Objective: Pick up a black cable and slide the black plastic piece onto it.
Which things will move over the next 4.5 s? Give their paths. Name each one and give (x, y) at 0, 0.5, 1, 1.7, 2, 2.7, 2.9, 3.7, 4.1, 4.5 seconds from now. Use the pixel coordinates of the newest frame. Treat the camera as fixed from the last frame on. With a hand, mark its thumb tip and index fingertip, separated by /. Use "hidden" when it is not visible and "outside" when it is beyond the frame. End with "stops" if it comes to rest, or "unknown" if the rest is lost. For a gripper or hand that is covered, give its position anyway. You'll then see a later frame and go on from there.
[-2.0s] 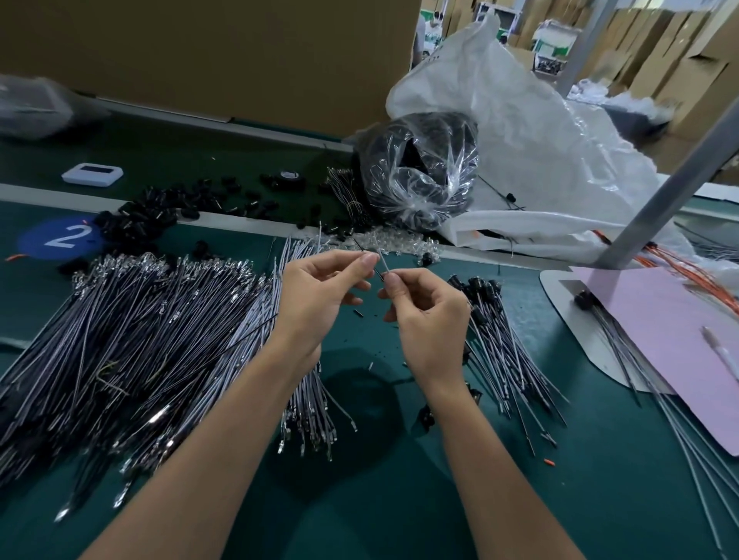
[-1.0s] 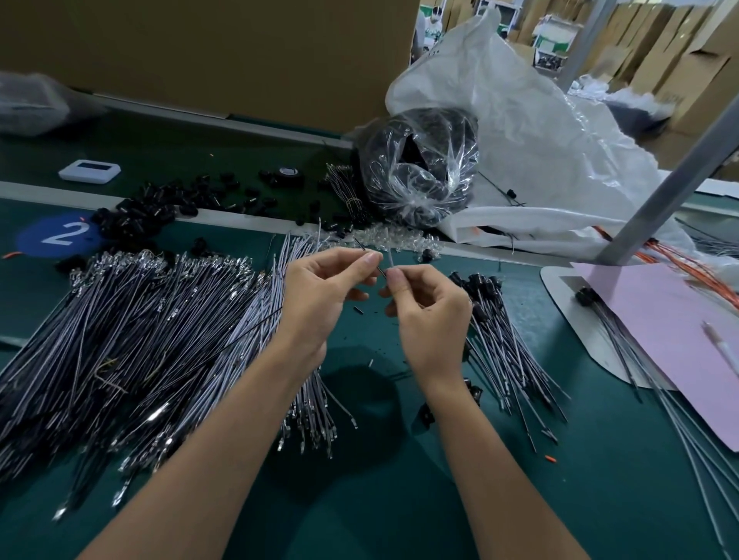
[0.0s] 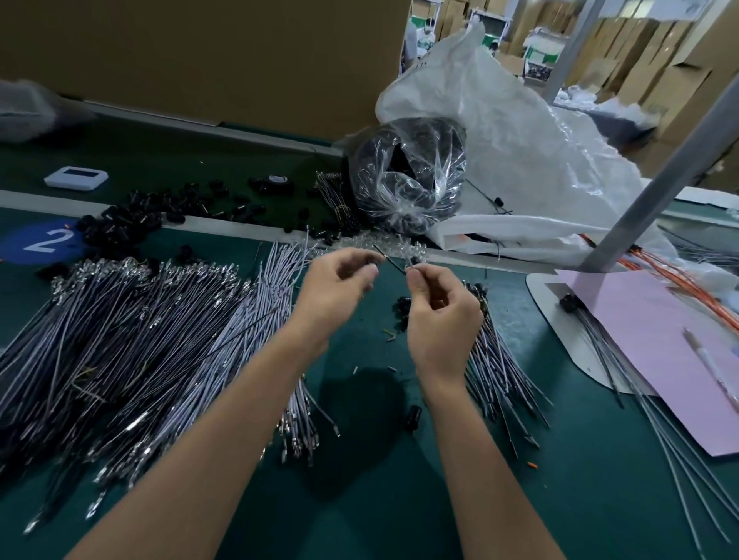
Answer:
black cable with metal terminal: (398, 268) (369, 276) (372, 278) (374, 286) (381, 288) (385, 295) (382, 295) (356, 272) (408, 289) (378, 356)
white cable with metal terminal: (413, 262) (381, 268) (383, 270) (369, 275) (379, 274) (382, 286) (383, 289) (356, 269) (406, 286) (380, 356)
black plastic socket piece: (369, 261) (338, 261) (343, 266) (360, 284) (367, 285) (362, 285) (371, 292) (403, 283) (457, 261) (364, 289)
left hand: (372, 269)/(382, 264) (335, 264)/(337, 250) (342, 271)/(345, 257) (363, 293)/(364, 271) (366, 296)/(367, 276) (358, 285)/(359, 280) (365, 292)/(367, 289) (310, 255)/(314, 260) (366, 312)/(370, 303) (368, 288)/(378, 285)
right hand: (412, 270)/(407, 271) (388, 278)/(384, 279) (393, 277)/(388, 280) (381, 282)/(378, 280) (385, 283)/(381, 284) (396, 287)/(390, 281) (383, 296)/(383, 283) (396, 290)/(399, 277) (457, 261)/(451, 264) (363, 300)/(375, 293)

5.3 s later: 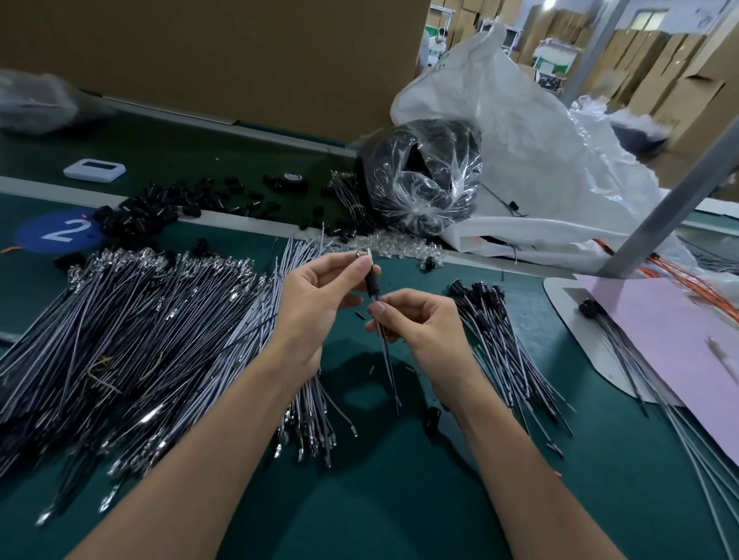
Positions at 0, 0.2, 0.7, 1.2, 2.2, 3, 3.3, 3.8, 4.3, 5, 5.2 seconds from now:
black cable with metal terminal: (383, 341) (382, 341) (389, 343) (391, 342) (393, 345) (386, 333) (373, 327) (338, 339) (343, 344) (351, 356) (353, 356)
white cable with metal terminal: (382, 343) (381, 343) (378, 345) (382, 347) (383, 348) (379, 333) (367, 331) (336, 342) (340, 346) hidden hidden
black plastic socket piece: (372, 283) (369, 283) (368, 284) (368, 285) (368, 287) (370, 256) (358, 249) (375, 280) (380, 285) (400, 308) (400, 306)
left hand: (369, 263)/(371, 258) (366, 264)/(362, 260) (359, 262)/(371, 258) (365, 265)/(369, 258) (367, 266)/(375, 260) (384, 274)/(379, 256) (369, 262)/(367, 247) (381, 295)/(377, 285) (385, 300)/(383, 287) (402, 327)/(406, 307) (403, 326)/(408, 305)
right hand: (369, 308)/(369, 309) (369, 308)/(369, 312) (373, 307)/(368, 312) (372, 306)/(369, 311) (371, 308)/(365, 311) (367, 309)/(366, 307) (357, 312)/(356, 315) (425, 264)/(410, 257) (417, 258)/(425, 257) (402, 297)/(415, 293) (403, 295)/(412, 294)

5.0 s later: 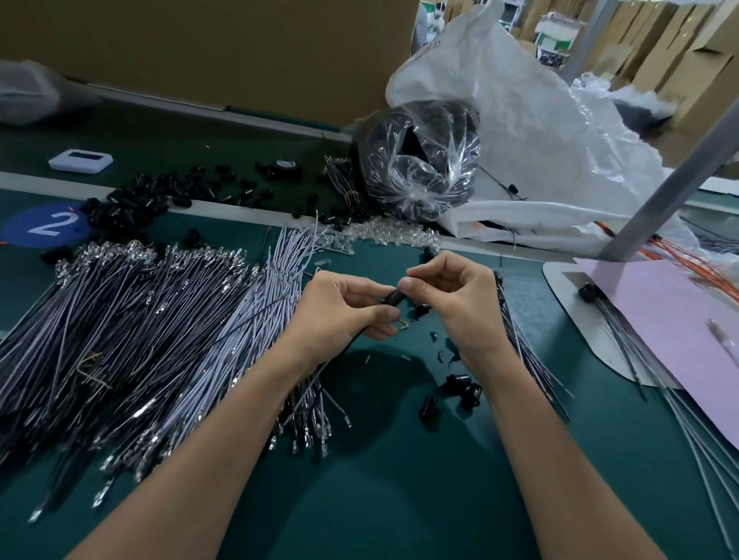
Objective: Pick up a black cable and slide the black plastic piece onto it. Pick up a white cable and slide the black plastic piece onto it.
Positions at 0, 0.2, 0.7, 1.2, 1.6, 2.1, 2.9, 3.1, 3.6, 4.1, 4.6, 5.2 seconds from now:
black cable with metal terminal: (344, 348) (347, 348) (349, 350) (347, 353) (346, 352) (541, 334) (535, 359) stops
white cable with metal terminal: hidden hidden hidden hidden (344, 355) (538, 334) (535, 362) stops
black plastic socket piece: (394, 298) (394, 296) (398, 306) (399, 303) (395, 286) (534, 262) (520, 309) stops
white cable with metal terminal: hidden hidden hidden hidden hidden hidden (307, 330) (334, 340) (417, 295) (408, 302) (405, 306) (420, 274)
left hand: (397, 316)/(401, 297) (398, 315)/(402, 294) (398, 325)/(408, 306) (398, 318)/(409, 297) (403, 303)/(396, 283) (257, 228)/(278, 232) (239, 235)/(260, 229) (244, 231)/(262, 229) (213, 279)/(214, 264) (204, 285)/(209, 280) (195, 290)/(204, 286) (396, 318)/(417, 319)
right hand: (396, 285)/(410, 282) (398, 284)/(406, 283) (406, 298)/(406, 291) (407, 299)/(404, 295) (398, 279)/(397, 273) (537, 247)/(535, 243) (294, 324)/(306, 335) (316, 303)/(314, 304) (416, 261)/(408, 273) (404, 267)/(398, 280) (399, 269)/(394, 284) (413, 272)/(406, 273)

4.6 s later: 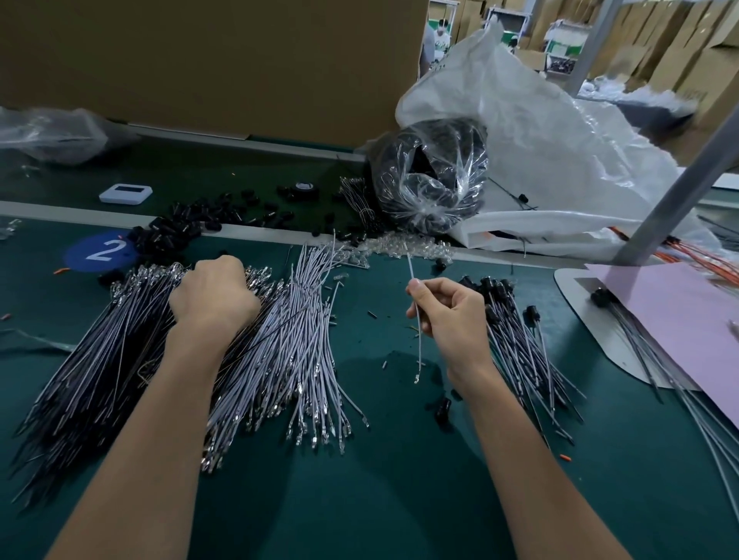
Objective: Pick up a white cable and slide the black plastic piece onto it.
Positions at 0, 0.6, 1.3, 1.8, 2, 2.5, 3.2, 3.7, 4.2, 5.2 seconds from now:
white cable with metal terminal: (418, 314) (430, 284) (446, 300) (459, 269) (458, 267) (456, 268) (421, 270) (421, 273) (419, 275) (430, 270)
black cable with metal terminal: hidden (414, 282) (445, 317) (448, 272) (445, 270) (443, 271) (407, 279) (406, 282) (403, 289) (410, 282)
black plastic socket piece: hidden hidden hidden hidden hidden hidden (353, 266) (349, 270) (358, 278) (368, 281)
left hand: (228, 304)/(236, 301) (409, 325)/(428, 326) (389, 273)/(415, 274) (391, 252)/(400, 237) (366, 240)/(363, 225) (354, 235)/(363, 222) (358, 278)/(356, 256) (353, 279)/(355, 259) (359, 288)/(364, 266) (371, 290)/(374, 270)
right hand: (411, 280)/(407, 294) (424, 283)/(417, 284) (435, 280)/(435, 280) (453, 280)/(455, 280) (452, 279)/(454, 279) (449, 279)/(453, 279) (423, 282)/(429, 279) (423, 284)/(427, 280) (422, 284)/(426, 281) (430, 278)/(435, 276)

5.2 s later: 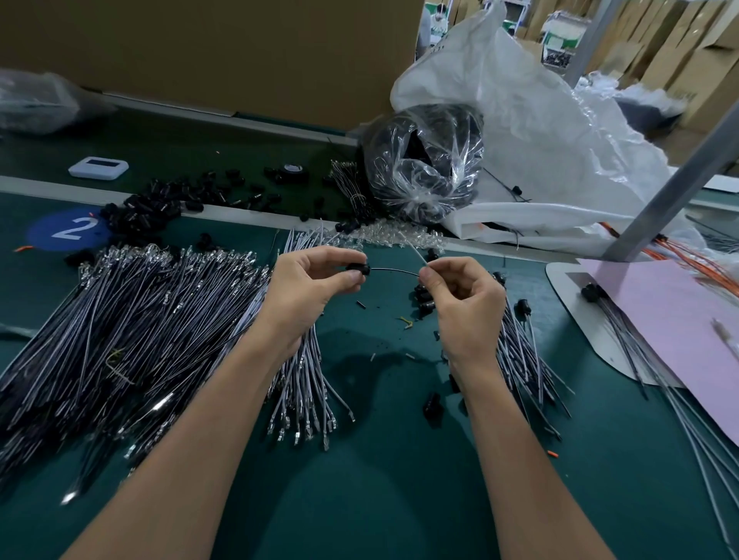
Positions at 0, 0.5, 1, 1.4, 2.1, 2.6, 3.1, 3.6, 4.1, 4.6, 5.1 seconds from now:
white cable with metal terminal: (423, 260) (421, 262) (396, 273) (399, 268) (391, 266) (388, 270) (390, 268) (390, 267) (389, 270) (392, 271) (395, 274)
black cable with metal terminal: (402, 271) (402, 273) (394, 286) (401, 288) (392, 285) (384, 272) (385, 272) (386, 270) (387, 272) (390, 274) (393, 276)
black plastic socket piece: (358, 269) (359, 270) (377, 280) (390, 285) (387, 280) (351, 253) (350, 251) (357, 255) (369, 262) (373, 265) (380, 269)
left hand: (360, 279)/(364, 258) (362, 282)/(366, 258) (377, 290)/(376, 269) (386, 289)/(387, 273) (387, 275)/(395, 271) (340, 257)/(337, 242) (339, 257)/(337, 240) (346, 259)/(340, 238) (359, 266)/(352, 241) (363, 267)/(357, 243) (369, 272)/(361, 245)
right hand: (422, 268)/(428, 266) (421, 271)/(427, 269) (399, 283)/(402, 283) (399, 280)/(407, 278) (391, 281)/(397, 278) (399, 278)/(400, 284) (402, 276)/(402, 280) (403, 274)/(400, 280) (399, 276)/(399, 282) (399, 275)/(399, 282) (400, 278)/(401, 275)

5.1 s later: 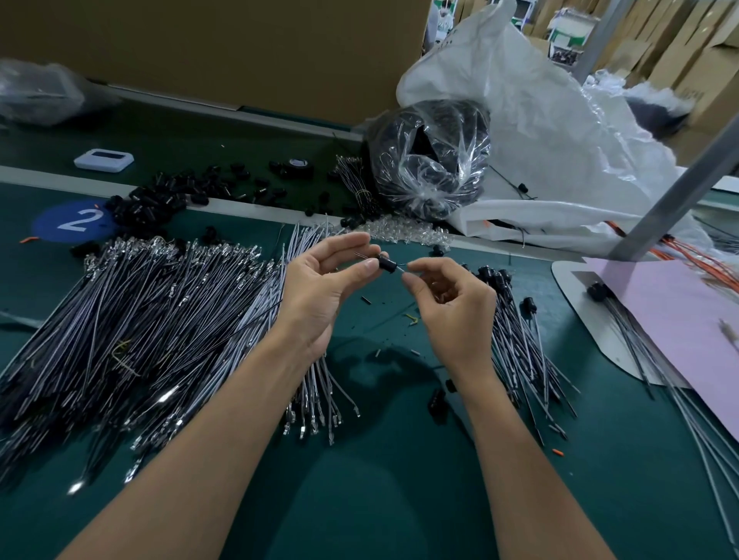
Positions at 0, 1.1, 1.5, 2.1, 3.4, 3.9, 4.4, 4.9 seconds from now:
left hand: (376, 267)/(368, 239) (382, 267)/(386, 254) (386, 271)/(390, 257) (390, 274)/(394, 259) (376, 262)/(375, 250) (377, 264)/(377, 252) (386, 268)/(384, 252) (385, 268)/(384, 254)
right hand: (407, 274)/(408, 271) (413, 268)/(408, 269) (411, 272)/(408, 272) (411, 273)/(409, 272) (420, 266)/(417, 269) (415, 269)/(412, 272) stops

